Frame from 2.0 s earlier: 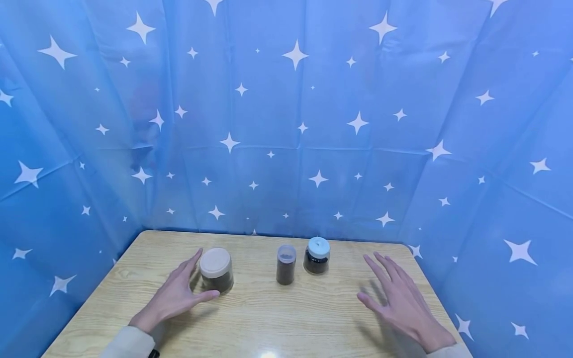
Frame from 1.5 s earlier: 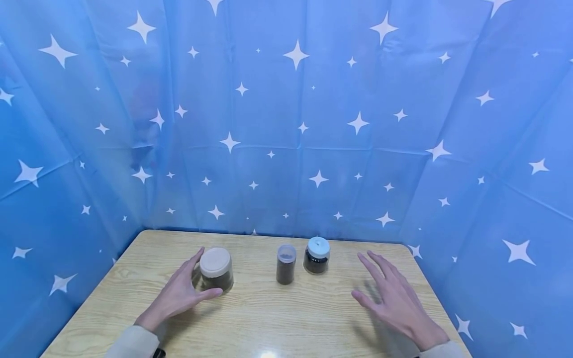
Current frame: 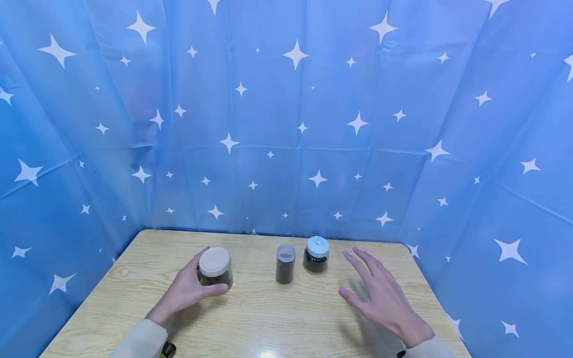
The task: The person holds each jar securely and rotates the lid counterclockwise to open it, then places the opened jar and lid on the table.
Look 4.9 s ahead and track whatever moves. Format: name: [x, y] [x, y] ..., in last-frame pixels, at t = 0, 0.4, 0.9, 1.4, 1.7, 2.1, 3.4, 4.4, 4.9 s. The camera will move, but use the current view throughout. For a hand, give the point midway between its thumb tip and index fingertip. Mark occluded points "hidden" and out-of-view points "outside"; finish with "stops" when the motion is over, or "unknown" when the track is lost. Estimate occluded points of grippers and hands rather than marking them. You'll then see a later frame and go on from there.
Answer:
wide clear jar with dark contents: [217, 275] [217, 275] [216, 275] [216, 275] [216, 275] [215, 275] [229, 277] [246, 276] [251, 276]
beige jar lid: [214, 261] [214, 261] [215, 261] [215, 261] [214, 260] [214, 259] [228, 262] [245, 265] [251, 265]
left hand: [224, 266] [227, 268] [229, 269] [230, 268] [228, 267] [228, 265] [245, 270] [263, 275] [268, 275]
right hand: [349, 271] [345, 272] [340, 273] [336, 274] [335, 277] [331, 276] [320, 275] [313, 277] [307, 274]

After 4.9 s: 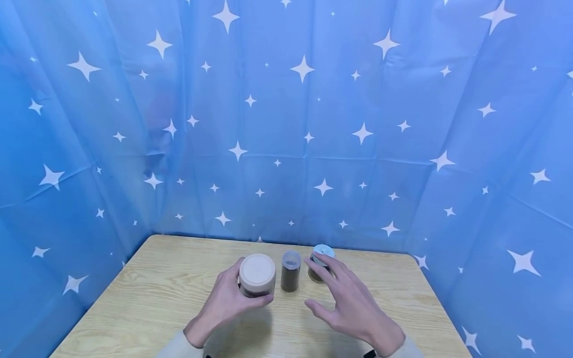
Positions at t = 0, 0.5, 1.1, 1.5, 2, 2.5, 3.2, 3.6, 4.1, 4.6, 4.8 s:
wide clear jar with dark contents: [257, 281] [263, 281] [271, 283] [278, 286] [284, 287] [287, 289] [291, 288] stops
beige jar lid: [257, 271] [264, 271] [272, 272] [279, 275] [285, 277] [289, 280] [295, 280] [295, 279] [297, 281] stops
left hand: [273, 281] [280, 282] [288, 284] [295, 286] [299, 288] [304, 288] [308, 286] [310, 288] [312, 296] [312, 297] [315, 300]
right hand: [312, 280] [308, 277] [301, 275] [296, 277] [291, 281] [286, 282] [284, 278] [285, 278] [286, 283] [286, 285] [286, 289]

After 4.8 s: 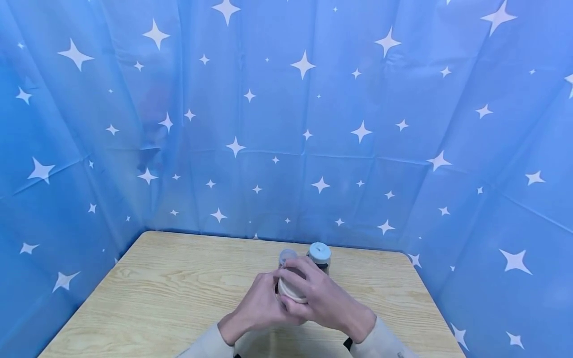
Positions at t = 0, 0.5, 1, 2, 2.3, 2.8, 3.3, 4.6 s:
left hand: [313, 298] [315, 303] [313, 296] [303, 287] [304, 287] [308, 289] [311, 295] [312, 296]
right hand: [284, 287] [286, 293] [286, 290] [284, 280] [284, 281] [289, 285] [292, 296] [294, 300]

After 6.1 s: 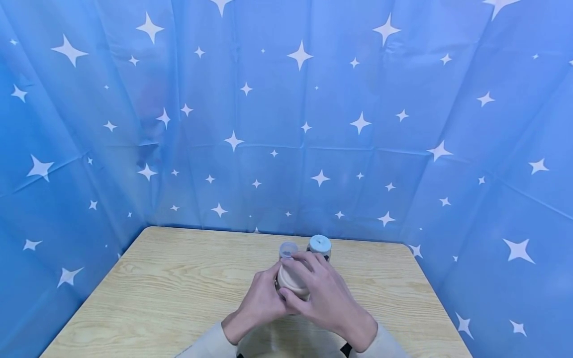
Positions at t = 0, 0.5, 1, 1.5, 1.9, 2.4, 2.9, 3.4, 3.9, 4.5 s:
right hand: [288, 276] [289, 278] [295, 288] [297, 294] [297, 294] [291, 287] [287, 280] [288, 282] [290, 283] [299, 299]

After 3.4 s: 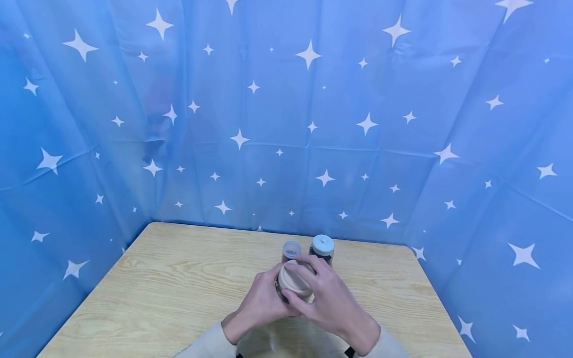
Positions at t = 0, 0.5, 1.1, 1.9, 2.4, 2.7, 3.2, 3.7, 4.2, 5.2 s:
right hand: [291, 280] [293, 281] [303, 298] [304, 299] [299, 294] [295, 288] [293, 283] [294, 277] [291, 274] [299, 286]

